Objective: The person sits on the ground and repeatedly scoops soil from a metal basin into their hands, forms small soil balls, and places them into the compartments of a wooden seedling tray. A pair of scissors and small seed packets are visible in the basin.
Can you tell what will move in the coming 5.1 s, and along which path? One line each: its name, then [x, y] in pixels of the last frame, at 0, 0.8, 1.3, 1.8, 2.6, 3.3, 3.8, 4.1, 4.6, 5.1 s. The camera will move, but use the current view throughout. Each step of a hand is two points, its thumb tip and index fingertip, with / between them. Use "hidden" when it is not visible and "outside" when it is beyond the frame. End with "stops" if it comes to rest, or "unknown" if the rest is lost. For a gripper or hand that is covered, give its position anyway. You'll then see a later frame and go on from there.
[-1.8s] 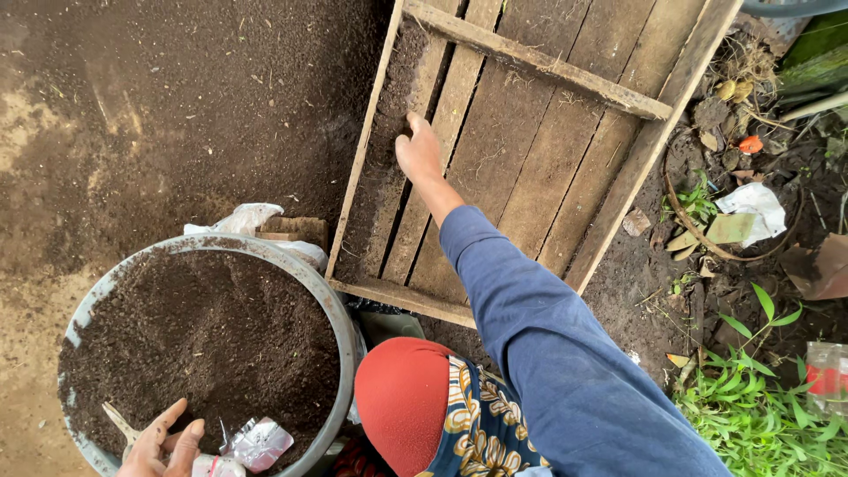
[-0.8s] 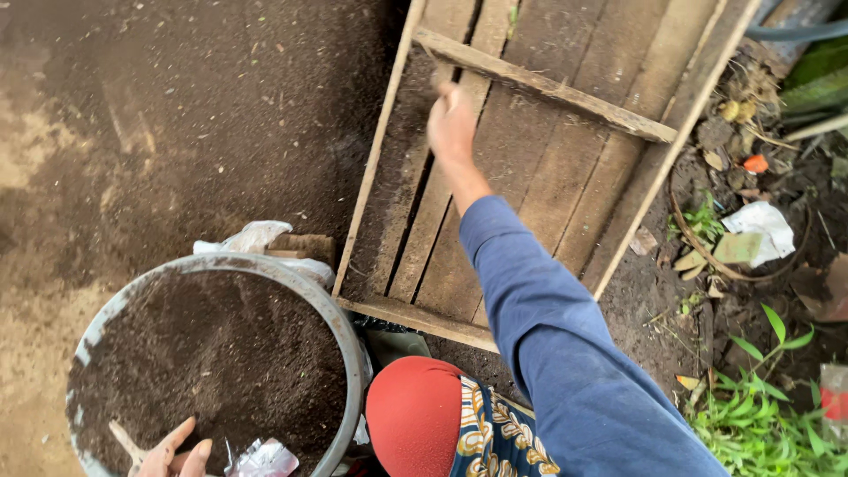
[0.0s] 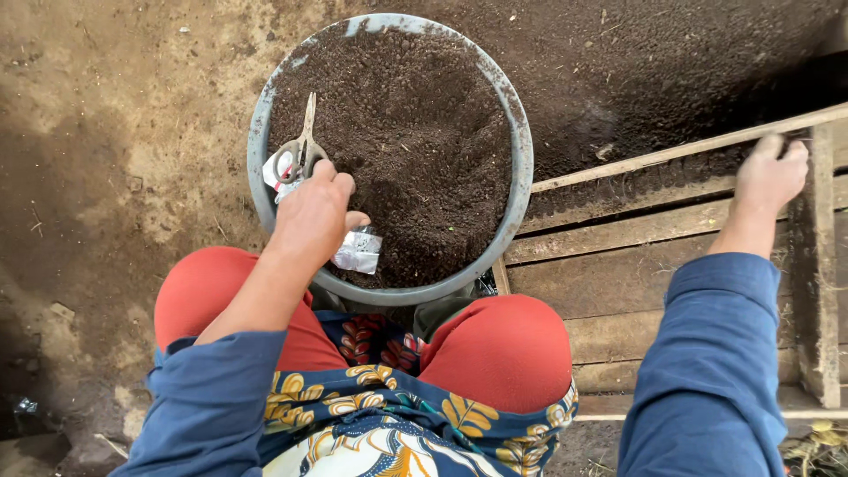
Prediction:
small clear plastic seedling bag: hidden [356, 184] [325, 207] [339, 206] [356, 205] [396, 200] [383, 202] [388, 211] [395, 195] [407, 201]
left hand: [364, 222]/[341, 200] [361, 174]/[361, 158] [319, 186]/[325, 175] [336, 174]/[342, 153] [352, 190]/[353, 192] [398, 210]/[382, 215] [385, 210]/[396, 195] [387, 214]/[400, 177] [411, 218]/[414, 186] [428, 214]/[433, 198]
right hand: [776, 133]/[800, 132] [360, 165]/[371, 153] [339, 197]/[354, 189] [352, 192]/[363, 188] [367, 286]/[381, 181] [374, 136]/[375, 146] [393, 211]/[376, 204] [410, 230]/[393, 210] [420, 174]/[436, 181] [403, 227]/[394, 173]

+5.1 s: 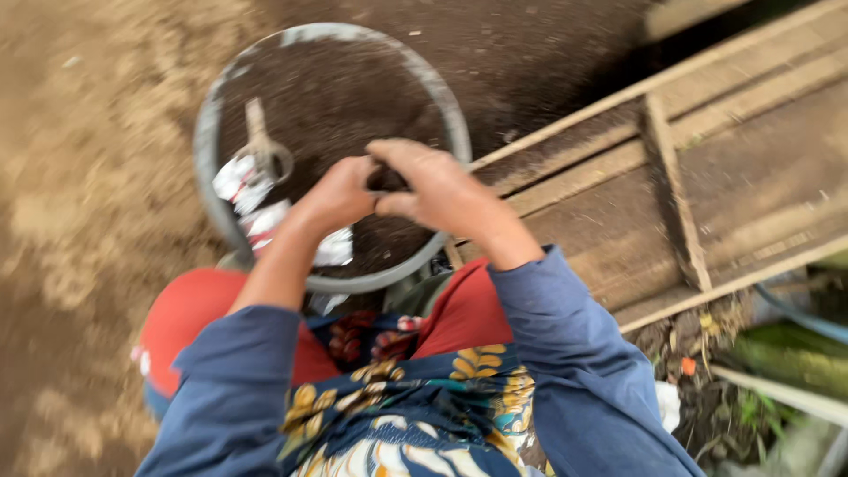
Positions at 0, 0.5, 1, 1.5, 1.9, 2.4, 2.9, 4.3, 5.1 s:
loose stack of small plastic bags: [334, 246] [334, 246] hidden hidden hidden hidden hidden [329, 182] [319, 198]
small clear plastic seedling bag: [386, 179] [631, 124] [678, 89] [649, 96] [661, 92] hidden hidden hidden hidden
left hand: [397, 196]/[396, 182] [558, 136]/[579, 104] [614, 124]/[640, 107] [611, 121]/[630, 114] [621, 117]/[642, 109] [626, 112]/[658, 100] [544, 105]/[554, 82] [325, 173]/[318, 155] [303, 155]/[319, 180]
right hand: [388, 200]/[374, 153] [614, 140]/[619, 120] [668, 96]/[679, 82] [645, 105]/[658, 86] [678, 103]/[688, 80] [676, 111]/[658, 114] [594, 148]/[602, 144] [385, 167]/[377, 158] [335, 192]/[338, 198]

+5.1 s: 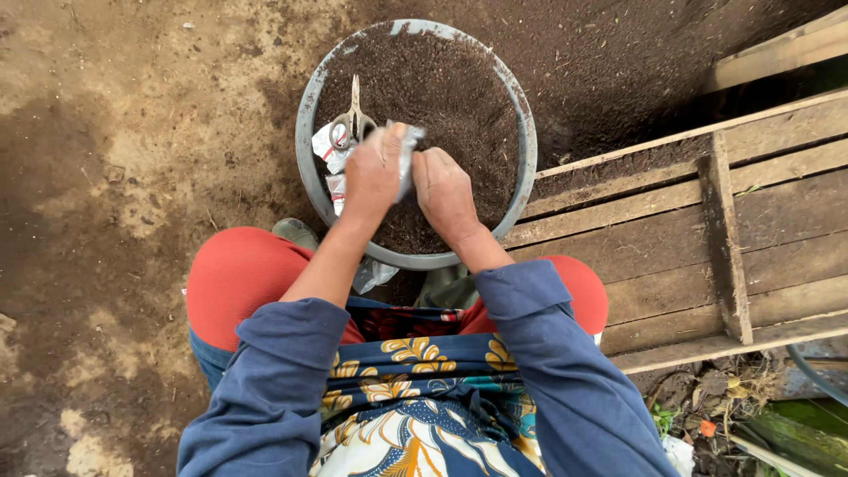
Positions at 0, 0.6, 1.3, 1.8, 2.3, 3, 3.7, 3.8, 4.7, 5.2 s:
loose stack of small plastic bags: [407, 156] [400, 221] stops
small clear plastic seedling bag: hidden [423, 160] [434, 185] [432, 178] [443, 178] [446, 178] [436, 165] [434, 166] [451, 176] [570, 182]
left hand: [392, 120]/[397, 148] [414, 148]/[414, 146] [427, 166]/[421, 176] [414, 167]/[425, 169] [444, 187]/[442, 178] [431, 165]/[446, 142] [443, 186]/[442, 173] [444, 186]/[443, 174] [461, 198]/[456, 186] [542, 172]/[553, 155]
right hand: [414, 159]/[414, 167] [440, 141]/[443, 137] [423, 186]/[436, 182] [438, 171]/[443, 145] [484, 109]/[470, 118] [464, 189]/[452, 183] [444, 158]/[449, 159] [441, 160]/[445, 164] [462, 134]/[456, 150] [558, 194]/[568, 174]

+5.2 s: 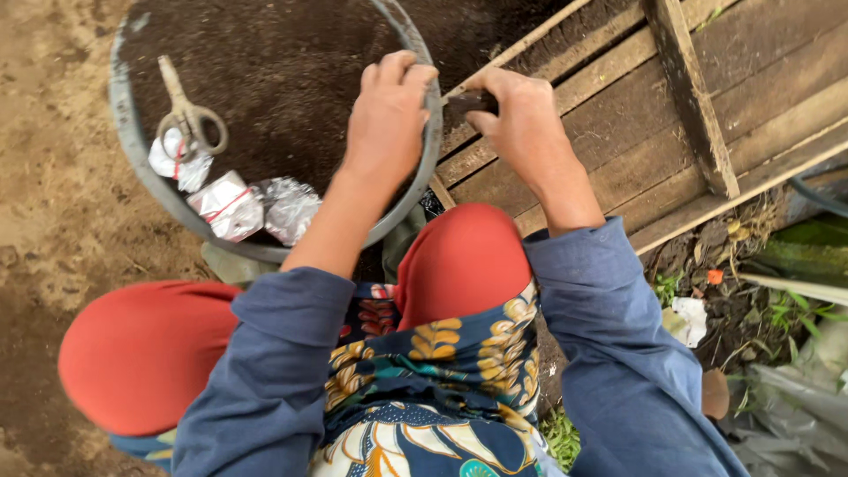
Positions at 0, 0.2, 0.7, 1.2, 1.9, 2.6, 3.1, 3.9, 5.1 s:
small clear plastic seedling bag: [470, 105] [457, 126] [437, 158] [440, 162] [444, 168] hidden hidden hidden hidden
small clear plastic seedling bag: hidden hidden hidden hidden hidden [280, 186] [292, 149] [269, 167] [304, 154]
left hand: [431, 107]/[433, 82] [484, 159]/[493, 138] [438, 202]/[426, 171] [478, 203]/[472, 213] [288, 197]/[282, 182] [277, 186]/[275, 189] [288, 157]/[284, 157] [269, 167]/[272, 179] [316, 181]/[295, 184]
right hand: [462, 124]/[464, 97] [481, 146]/[483, 140] [434, 163]/[438, 160] [438, 160]/[431, 162] [438, 163]/[434, 158] [464, 120]/[461, 114] [289, 144]/[294, 124] [291, 169]/[278, 166] [271, 110]/[270, 135]

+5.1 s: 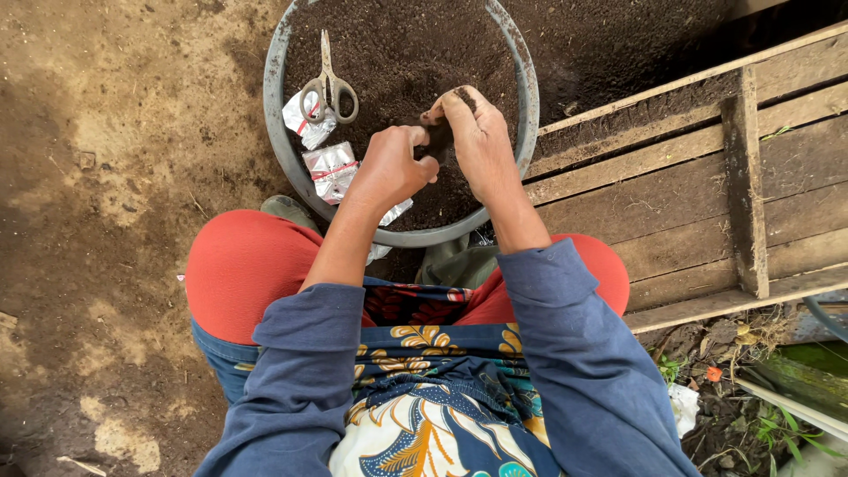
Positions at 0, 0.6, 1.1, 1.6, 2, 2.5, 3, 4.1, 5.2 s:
small clear plastic seedling bag: [431, 143] [428, 136] [507, 132] [533, 185] [513, 190] hidden hidden hidden hidden
small clear plastic seedling bag: hidden hidden hidden [372, 180] [372, 180] [372, 180] [385, 161] [409, 133] [428, 128]
left hand: [431, 169]/[413, 166] [407, 137]/[421, 111] [446, 165]/[453, 161] [523, 224]/[524, 212] [504, 230]/[494, 214] [457, 202]/[464, 196] [382, 160]/[375, 158] [406, 127]/[402, 137] [428, 145]/[415, 145]
right hand: [448, 97]/[434, 117] [433, 161]/[421, 100] [506, 150]/[505, 121] [530, 192]/[533, 179] [510, 192]/[507, 187] [550, 176]/[537, 162] [483, 117]/[476, 118] [402, 153]/[409, 150] [456, 55]/[444, 74]

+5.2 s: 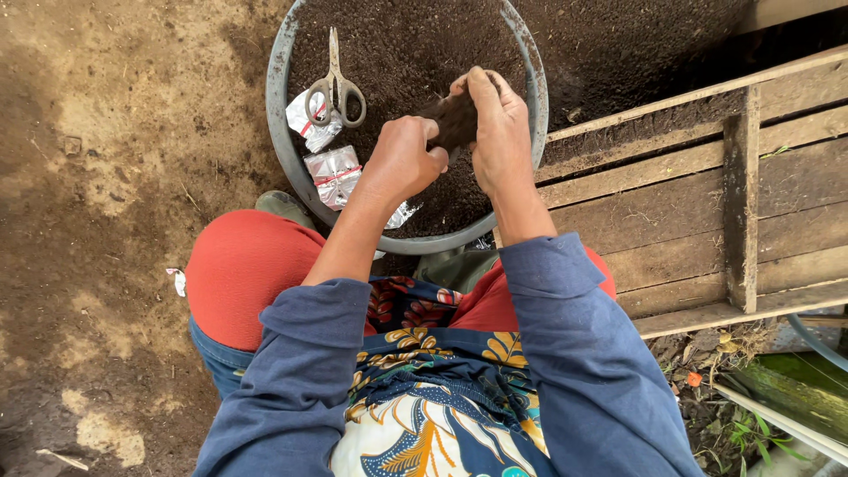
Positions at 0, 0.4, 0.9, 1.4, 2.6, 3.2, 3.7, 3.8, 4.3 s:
small clear plastic seedling bag: [437, 139] [435, 135] [429, 129] [413, 102] [414, 108] [407, 110] [418, 117] [422, 128] [441, 170]
left hand: [436, 156]/[423, 155] [434, 154]/[434, 155] [442, 161]/[441, 144] [434, 124]/[432, 94] [432, 129]/[433, 102] [422, 131]/[420, 98] [426, 138]/[427, 108] [432, 152]/[432, 120] [457, 192]/[459, 169]
right hand: [475, 72]/[460, 89] [470, 128]/[444, 126] [471, 146]/[435, 130] [479, 110]/[466, 109] [835, 289]/outside [438, 108]/[448, 96] [449, 189]/[452, 144] [435, 193]/[444, 139] [496, 71]/[487, 112]

